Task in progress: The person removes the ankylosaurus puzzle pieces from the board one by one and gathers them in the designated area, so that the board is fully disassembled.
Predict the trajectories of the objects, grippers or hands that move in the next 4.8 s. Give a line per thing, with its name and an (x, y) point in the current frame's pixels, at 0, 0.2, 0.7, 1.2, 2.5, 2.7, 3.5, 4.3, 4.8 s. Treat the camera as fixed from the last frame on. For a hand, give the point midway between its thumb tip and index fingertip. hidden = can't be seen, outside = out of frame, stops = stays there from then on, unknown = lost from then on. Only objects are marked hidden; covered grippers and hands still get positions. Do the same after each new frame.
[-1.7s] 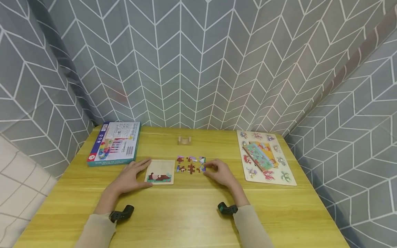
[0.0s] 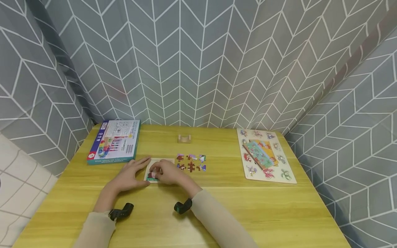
teal and brown corner puzzle piece: (151, 176) (151, 176) (151, 177) (155, 173) (178, 179) stops
right hand: (150, 174) (150, 174) (148, 177) (153, 171) (178, 181) (179, 181) (163, 169) (157, 176) (155, 177)

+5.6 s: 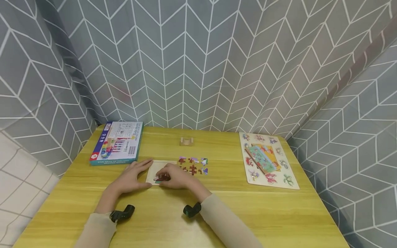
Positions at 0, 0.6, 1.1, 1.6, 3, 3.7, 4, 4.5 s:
brown and teal edge puzzle piece: (159, 178) (168, 169) (194, 179) (193, 182) stops
right hand: (155, 180) (164, 172) (191, 180) (191, 184) (171, 169) (165, 180) stops

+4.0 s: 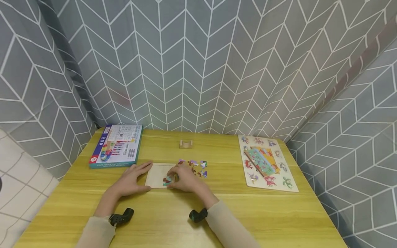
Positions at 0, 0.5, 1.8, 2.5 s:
teal and brown corner puzzle piece: (167, 181) (166, 181) (201, 181) (202, 185)
right hand: (164, 183) (165, 183) (199, 181) (202, 187)

